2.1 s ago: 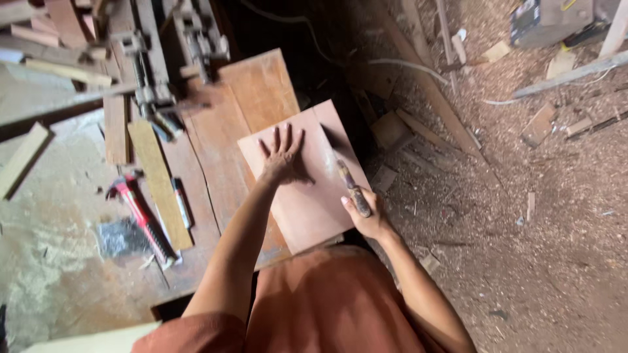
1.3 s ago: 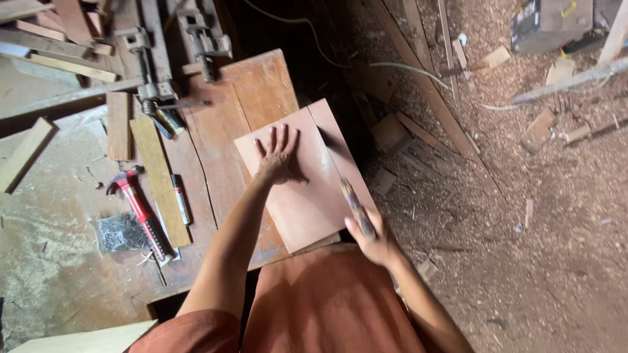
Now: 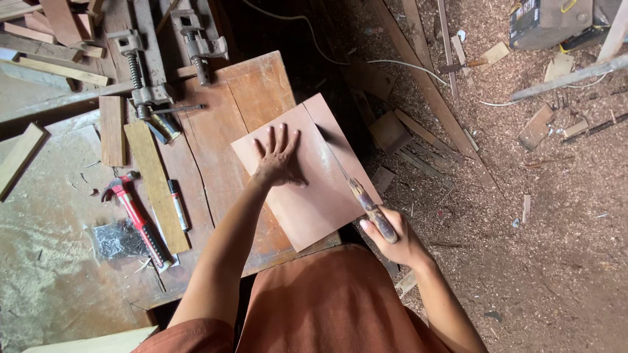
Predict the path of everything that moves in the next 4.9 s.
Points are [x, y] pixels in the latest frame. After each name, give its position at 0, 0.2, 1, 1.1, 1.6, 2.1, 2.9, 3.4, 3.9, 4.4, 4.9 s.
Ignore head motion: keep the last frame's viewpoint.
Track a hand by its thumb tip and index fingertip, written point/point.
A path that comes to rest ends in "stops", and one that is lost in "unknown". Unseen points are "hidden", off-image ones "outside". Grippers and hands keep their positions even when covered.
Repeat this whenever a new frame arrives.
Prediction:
pinkish plywood panel: [305, 173] [307, 175] [305, 186] [300, 184] [302, 182] [300, 185] [297, 163] [296, 160] [297, 157] [295, 157] [291, 152]
hand saw with wooden handle: [355, 186] [356, 192] [329, 160] [332, 162] [331, 158] [330, 152] [340, 182] [340, 184] [343, 190] [340, 181] [339, 171]
left hand: [304, 190]/[296, 129] [312, 168]/[296, 128] [306, 137]/[293, 123] [307, 136]/[294, 123] [309, 132]/[297, 119] [309, 134]/[300, 121] [305, 115]/[289, 96] [305, 114]/[283, 97] [301, 106]/[280, 92] [297, 103]/[277, 92] [293, 106]/[274, 94]
right hand: [365, 223]/[378, 232] [367, 228]/[378, 239] [324, 176]/[327, 181] [330, 181]/[329, 181] [322, 175]/[325, 180] [319, 166]/[322, 176] [340, 218]/[336, 206] [344, 226]/[345, 224] [348, 237]/[347, 223] [344, 219]/[342, 215] [344, 214]/[353, 225]

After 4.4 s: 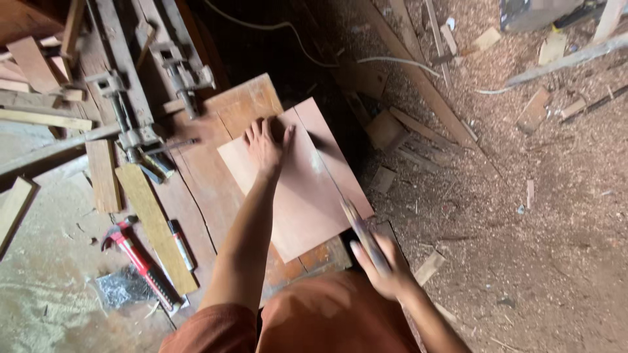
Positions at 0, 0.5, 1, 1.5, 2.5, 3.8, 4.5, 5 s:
pinkish plywood panel: [296, 179] [292, 174] [304, 191] [305, 188] [311, 194] [317, 210] [307, 204] [303, 188]
hand saw with wooden handle: [348, 207] [346, 196] [336, 186] [345, 203] [350, 201] [361, 225] [342, 192] [356, 223]
left hand: [293, 124]/[271, 115] [289, 127]/[268, 116] [306, 137]/[284, 124] [305, 136]/[284, 123] [309, 145]/[291, 134] [316, 148]/[307, 142] [316, 148]/[301, 138] [303, 126]/[289, 121]
right hand: [357, 248]/[355, 243] [356, 241]/[366, 250] [335, 214]/[343, 226] [345, 242]/[354, 251] [349, 233]/[358, 241] [364, 263]/[371, 272] [339, 214]/[345, 227] [362, 272]/[371, 283]

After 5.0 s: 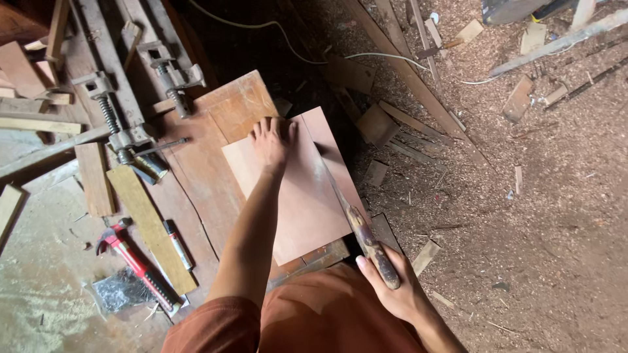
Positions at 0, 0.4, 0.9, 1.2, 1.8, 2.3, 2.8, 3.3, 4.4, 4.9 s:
pinkish plywood panel: [297, 186] [300, 191] [298, 188] [300, 185] [302, 185] [302, 182] [301, 188] [304, 192] [305, 200] [305, 198]
hand saw with wooden handle: [351, 214] [326, 181] [356, 213] [333, 175] [341, 190] [354, 202] [347, 196] [344, 189] [338, 183] [338, 182]
left hand: [294, 126]/[280, 121] [294, 133]/[278, 126] [287, 129]/[274, 127] [291, 129]/[276, 128] [280, 123]/[270, 124] [282, 123]/[273, 123] [289, 126]/[280, 123] [294, 129]/[287, 128] [307, 133]/[294, 131] [311, 163]/[299, 141]
right hand: [360, 260]/[370, 272] [328, 211]/[336, 220] [370, 253]/[374, 249] [336, 204]/[345, 213] [347, 218]/[358, 227] [369, 247]/[381, 256] [355, 233]/[364, 243] [343, 212]/[344, 192] [332, 204]/[338, 209] [333, 203]/[339, 211]

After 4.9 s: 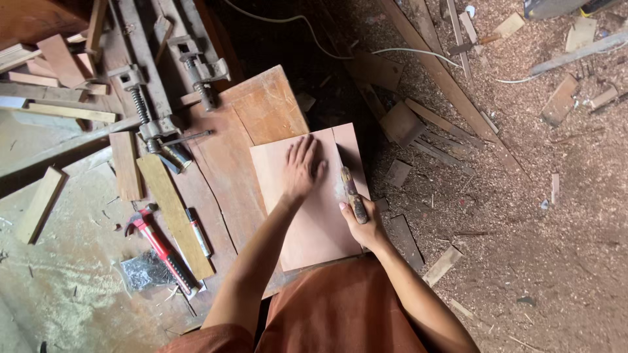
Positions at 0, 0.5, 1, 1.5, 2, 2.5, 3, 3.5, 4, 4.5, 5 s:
pinkish plywood panel: [315, 196] [318, 197] [323, 193] [324, 190] [322, 183] [304, 162] [295, 147] [293, 142] [290, 133] stops
hand saw with wooden handle: [348, 182] [351, 179] [356, 176] [353, 168] [349, 162] [332, 137] [320, 121] [320, 122] [329, 139] [328, 137] [342, 150]
left hand: [323, 161]/[313, 139] [317, 173]/[294, 156] [323, 200]/[305, 180] [335, 213]/[326, 184] [327, 203]/[318, 175] [310, 180]/[299, 154] [299, 163]/[289, 138] [301, 155]/[288, 132] [298, 149]/[282, 126] stops
right hand: [341, 204]/[347, 212] [346, 203]/[355, 211] [348, 198]/[356, 204] [347, 192]/[354, 198] [343, 182]/[350, 190] [327, 158]/[336, 166] [316, 144]/[326, 152] [317, 144]/[328, 157] [331, 176]/[341, 187] [333, 169]/[340, 178] [352, 185]/[363, 197]

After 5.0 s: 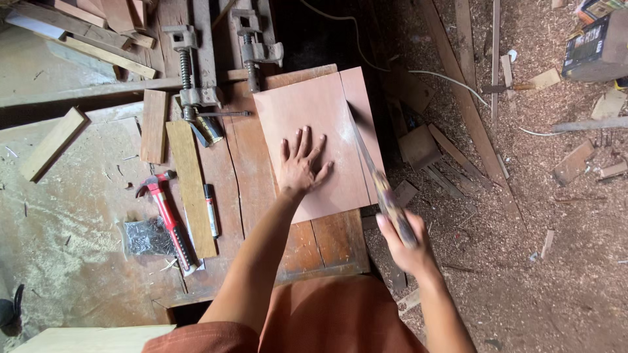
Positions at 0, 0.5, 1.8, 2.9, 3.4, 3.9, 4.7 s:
pinkish plywood panel: [322, 146] [317, 140] [319, 148] [322, 145] [325, 141] [320, 134] [322, 129]
hand saw with wooden handle: [379, 180] [381, 194] [361, 178] [363, 168] [361, 162] [358, 158] [368, 157]
left hand: [330, 161]/[321, 132] [330, 159]/[315, 128] [323, 163]/[314, 134] [265, 84]/[250, 85] [271, 94]/[251, 82] [337, 150]/[331, 123] [333, 146]/[334, 121]
right hand: [381, 218]/[389, 232] [386, 234]/[393, 247] [352, 213]/[362, 224] [355, 207]/[359, 220] [350, 199]/[354, 211] [346, 191]/[353, 201] [365, 195]/[368, 207]

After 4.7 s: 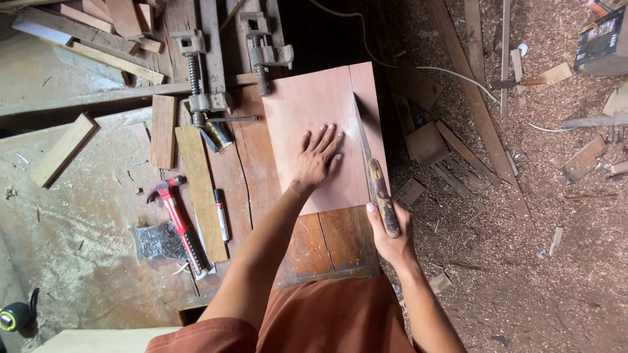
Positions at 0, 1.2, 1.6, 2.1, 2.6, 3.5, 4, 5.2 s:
hand saw with wooden handle: [375, 170] [367, 174] [372, 190] [373, 194] [365, 155] [378, 196] [380, 203] [375, 212]
right hand: [372, 208]/[375, 220] [359, 214]/[364, 224] [366, 237]/[375, 254] [371, 242]/[375, 256] [358, 186]/[364, 200] [378, 246]/[383, 261] [383, 250]/[390, 266] [376, 259]/[380, 271]

